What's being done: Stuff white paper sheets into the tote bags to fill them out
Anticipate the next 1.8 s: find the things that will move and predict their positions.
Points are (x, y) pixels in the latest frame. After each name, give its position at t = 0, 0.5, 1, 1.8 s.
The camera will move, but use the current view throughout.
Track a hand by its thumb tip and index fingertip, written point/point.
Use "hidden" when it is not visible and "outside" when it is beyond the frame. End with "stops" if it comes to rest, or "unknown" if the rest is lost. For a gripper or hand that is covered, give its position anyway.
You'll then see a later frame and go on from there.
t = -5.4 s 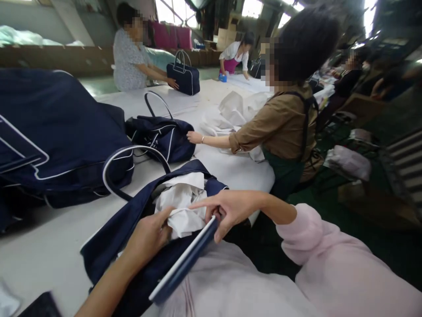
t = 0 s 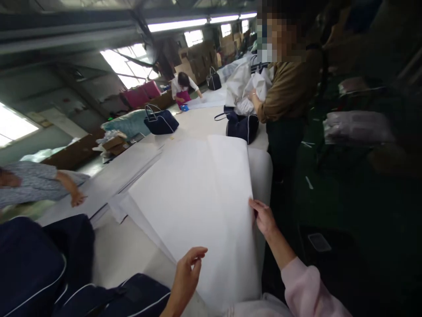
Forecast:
large white paper sheet: (198, 211) (193, 203) (199, 200) (191, 198)
left hand: (199, 257)/(206, 251) (221, 235)/(205, 218) (219, 248)/(211, 229) (260, 266)/(238, 229)
right hand: (248, 198)/(249, 200) (195, 213)/(199, 216) (276, 200)/(273, 201) (243, 188)/(243, 189)

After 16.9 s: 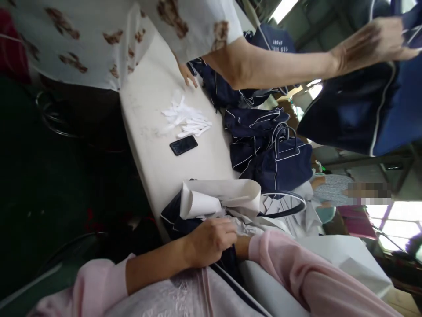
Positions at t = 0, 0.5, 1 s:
navy tote bag with white piping: (201, 242) (215, 263) (217, 269)
large white paper sheet: (228, 204) (251, 235) (273, 287)
left hand: (230, 237)/(228, 246) (228, 253)/(230, 251) (204, 200)/(208, 209)
right hand: (220, 226)/(211, 226) (240, 209)/(238, 194) (223, 249)/(215, 241)

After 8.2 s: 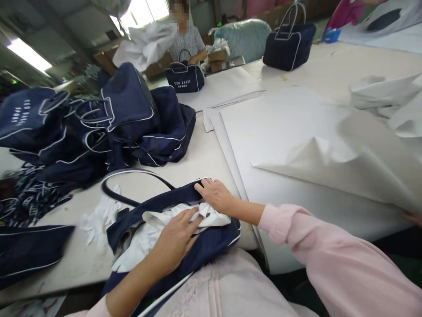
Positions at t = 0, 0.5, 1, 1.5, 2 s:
navy tote bag with white piping: (175, 242) (173, 236) (176, 232) (165, 239) (166, 243)
large white paper sheet: (162, 231) (160, 230) (167, 219) (163, 224) (158, 232)
left hand: (196, 229)/(204, 216) (193, 211)/(199, 205) (201, 193)/(210, 191) (140, 247)/(141, 235) (140, 248)/(136, 262)
right hand: (201, 191)/(198, 188) (202, 192)/(203, 191) (210, 189)/(206, 191) (181, 203)/(175, 196) (158, 238)/(159, 242)

